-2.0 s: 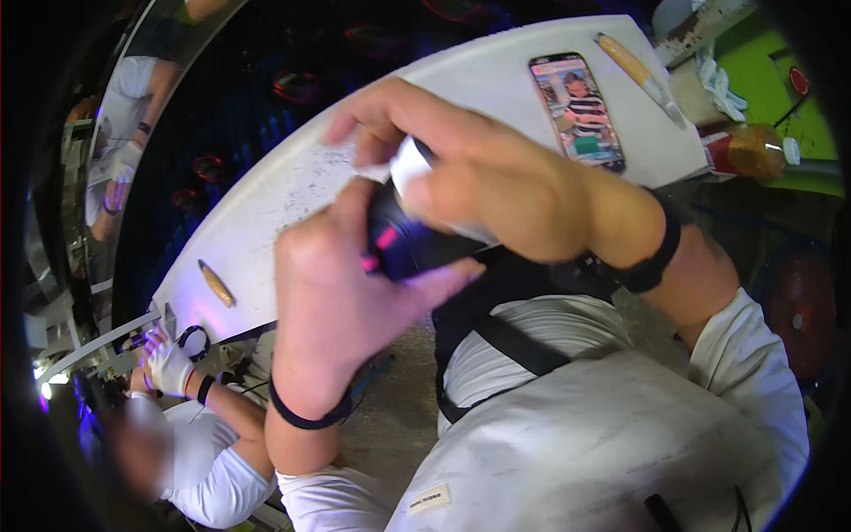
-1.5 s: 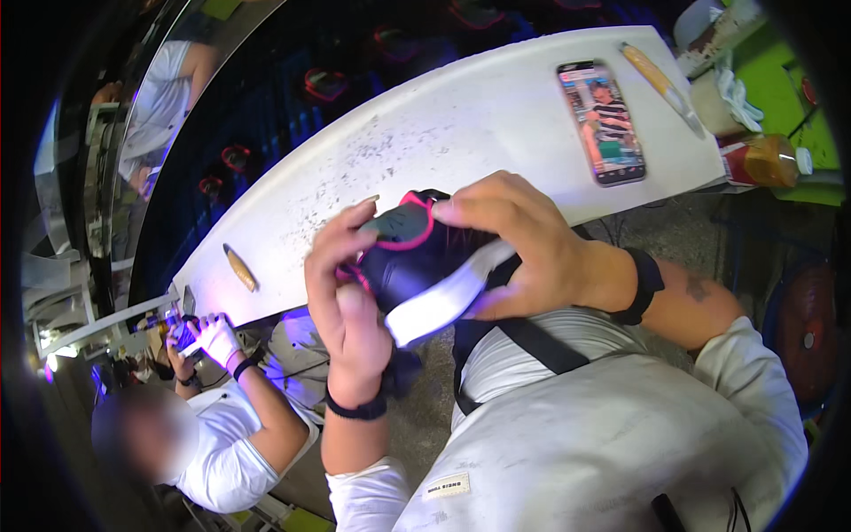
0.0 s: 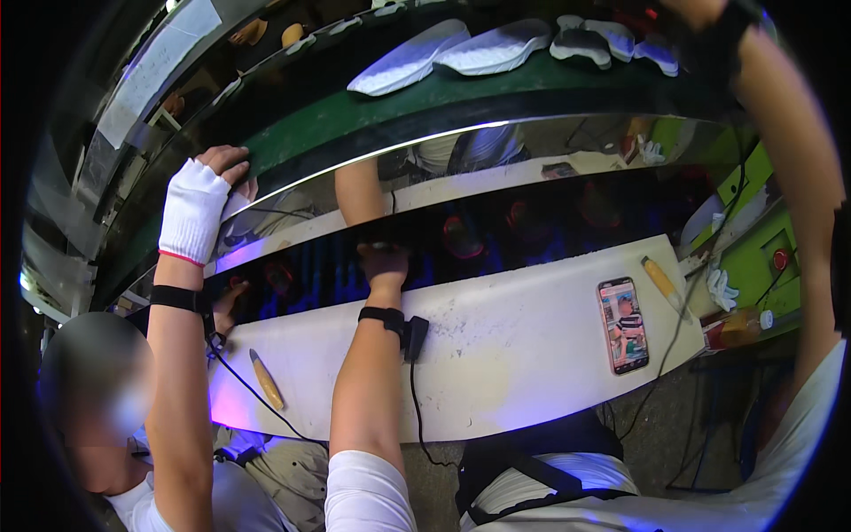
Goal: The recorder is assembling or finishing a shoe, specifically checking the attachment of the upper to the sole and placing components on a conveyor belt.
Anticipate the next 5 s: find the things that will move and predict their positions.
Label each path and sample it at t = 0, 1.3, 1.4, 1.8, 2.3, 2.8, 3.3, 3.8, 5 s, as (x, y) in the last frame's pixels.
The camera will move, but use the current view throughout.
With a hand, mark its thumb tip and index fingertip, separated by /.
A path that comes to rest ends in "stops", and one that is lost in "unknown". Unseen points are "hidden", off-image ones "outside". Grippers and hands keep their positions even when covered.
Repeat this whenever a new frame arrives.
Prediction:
black shoe upper with pink laces: hidden (536, 409) (547, 409) (551, 430) (547, 443) (565, 412) (582, 380) (509, 436) (474, 437)
white shoe sole: hidden (564, 454) (571, 451) (562, 473) (563, 492) (591, 451) (610, 399) (506, 473) (479, 475)
left hand: (398, 242)/(363, 239) (544, 414)/(524, 383) (545, 421)/(522, 399) (559, 484)/(524, 477) (562, 496)/(527, 498) (577, 460)/(559, 452) (590, 417)/(581, 402) (528, 482)/(479, 456) (482, 496)/(447, 465)

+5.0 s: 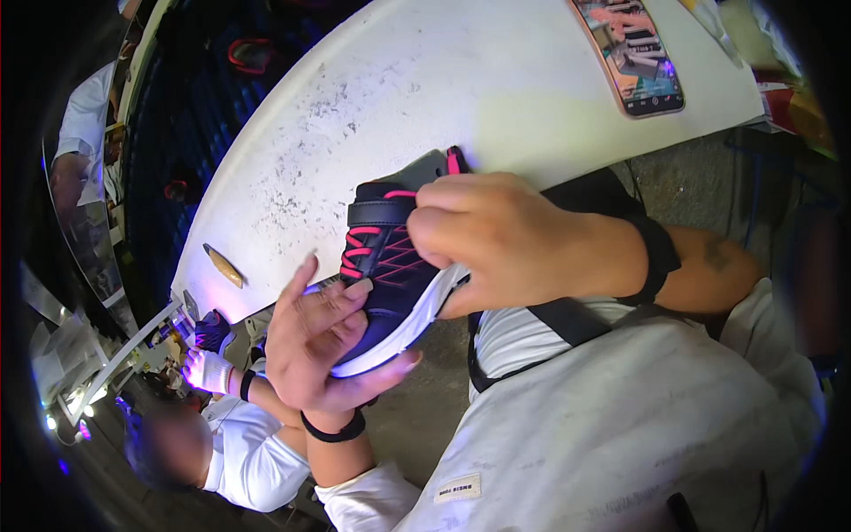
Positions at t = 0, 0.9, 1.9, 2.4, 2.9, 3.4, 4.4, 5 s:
black shoe upper with pink laces: (392, 259) (288, 288) (280, 337) (280, 293) (351, 278) (354, 277) hidden hidden
white shoe sole: (415, 323) (323, 248) (291, 313) (332, 277) (383, 311) (378, 314) hidden hidden
left hand: (427, 356)/(352, 324) (363, 276)/(270, 205) (340, 292)/(287, 237) (278, 324)/(273, 212) (379, 341)/(310, 298) (373, 352)/(304, 307) (255, 73)/(227, 100) (242, 192)/(243, 170)
right hand: (448, 299)/(442, 253) (334, 390)/(199, 202) (308, 338)/(215, 285) (357, 382)/(213, 224) (431, 289)/(367, 217) (443, 282)/(429, 252) unknown

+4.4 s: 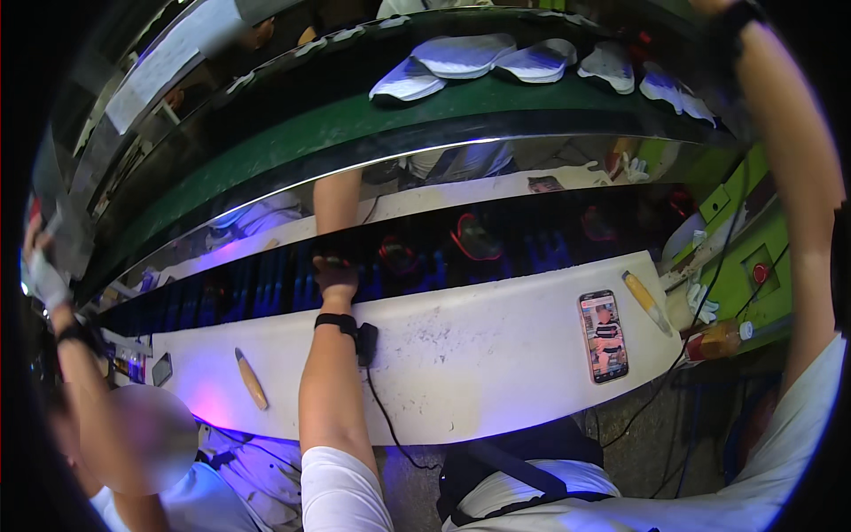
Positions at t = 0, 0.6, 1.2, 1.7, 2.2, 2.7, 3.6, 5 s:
black shoe upper with pink laces: hidden (398, 393) (424, 388) (544, 407) (534, 437) (532, 436) (574, 404) (493, 437)
white shoe sole: hidden (376, 92) (558, 431) (558, 445) (546, 483) (555, 482) (583, 428) (493, 481)
left hand: (351, 256)/(315, 255) (338, 349)/(341, 333) (446, 402)/(426, 369) (539, 458)/(503, 434) (546, 494)/(506, 487) (551, 487)/(515, 489) (591, 450)/(570, 370) (515, 493)/(476, 452)
right hand: outside (391, 71)/(391, 55) (553, 432)/(555, 418) (561, 450)/(560, 432) (557, 501)/(575, 464) (566, 489)/(571, 451) (630, 393)/(568, 400) (501, 477)/(518, 454)

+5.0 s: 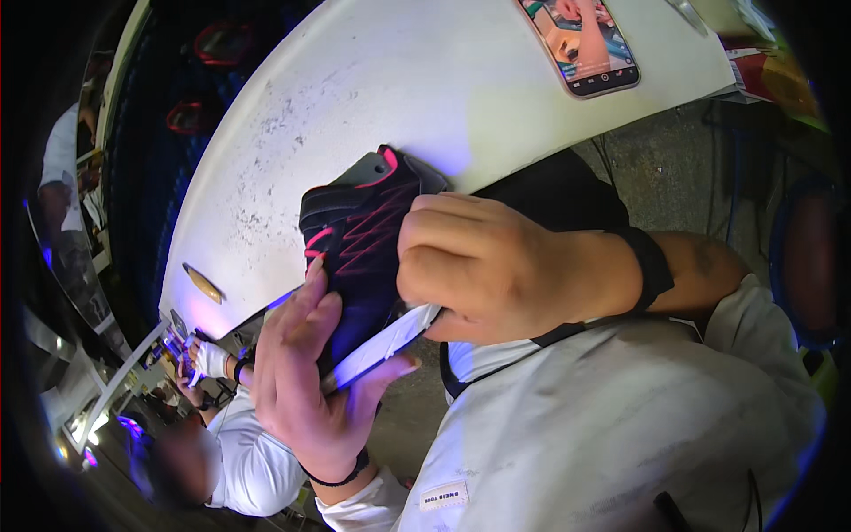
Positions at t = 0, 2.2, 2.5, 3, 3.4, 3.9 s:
black shoe upper with pink laces: (366, 259) (245, 325) (239, 271) (270, 254) (329, 262) (333, 253)
white shoe sole: (383, 346) (245, 306) (257, 219) (331, 285) (363, 291) (364, 275)
left hand: (430, 359)/(330, 306) (302, 302)/(247, 251) (337, 250)/(254, 189) (231, 339)/(217, 228) (361, 323)/(288, 287) (362, 336)/(276, 289)
right hand: (422, 314)/(418, 284) (270, 335)/(170, 267) (251, 285)/(167, 180) (378, 312)/(295, 190) (408, 267)/(375, 200) (402, 264)/(358, 176)

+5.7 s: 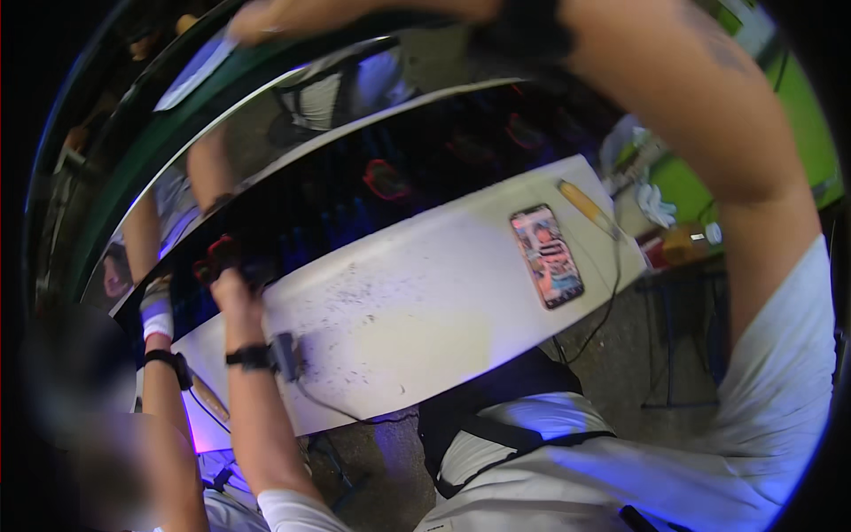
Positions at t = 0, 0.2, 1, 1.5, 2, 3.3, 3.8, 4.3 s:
black shoe upper with pink laces: (229, 259) (284, 290) (378, 348) (459, 384) (479, 410) (510, 345) (514, 314) (429, 435)
white shoe sole: hidden hidden (522, 381) (502, 432) (512, 461) (558, 373) (555, 335) (452, 464)
left hand: (243, 255)/(239, 250) (247, 313)/(241, 288) (412, 373)/(377, 330) (496, 454)/(440, 419) (509, 474)/(461, 474) (533, 391)/(507, 388) (542, 357)/(512, 341) (476, 499)/(388, 466)
right hand: (238, 57)/(250, 8) (270, 54)/(274, 41) (543, 375)/(533, 359) (514, 423)/(515, 401) (529, 485)/(545, 431) (607, 299)/(565, 330) (559, 325)/(564, 281) (472, 464)/(454, 432)

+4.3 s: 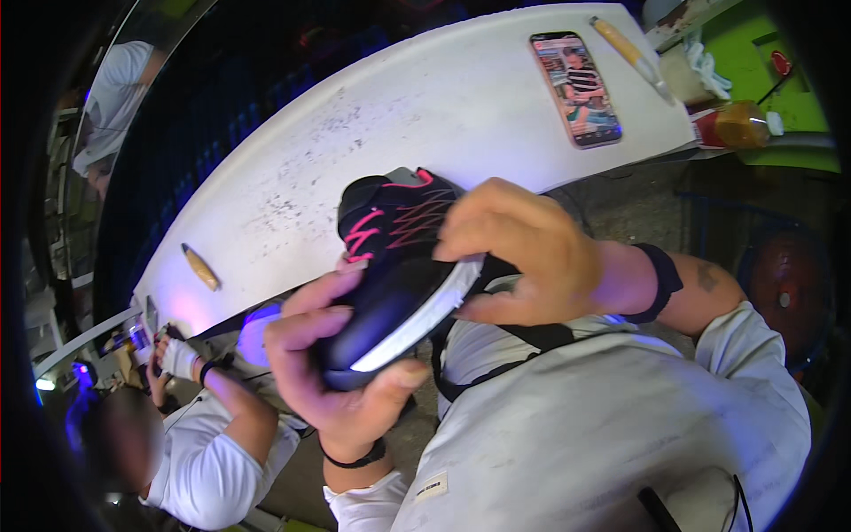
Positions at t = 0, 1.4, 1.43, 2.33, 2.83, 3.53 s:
black shoe upper with pink laces: (392, 266) (366, 219) (364, 219) (243, 275) (299, 232) (346, 136)
white shoe sole: (423, 317) (341, 296) (330, 304) (251, 257) (371, 121) (397, 96)
left hand: (447, 378)/(332, 310) (327, 309)/(297, 265) (326, 302)/(303, 266) (298, 280)/(190, 227) (309, 275)/(257, 222) (387, 180)/(314, 128)
right hand: (458, 326)/(428, 264) (362, 297)/(353, 258) (358, 300)/(348, 264) (298, 301)/(231, 200) (360, 150)/(307, 61) (354, 48)/(298, 12)

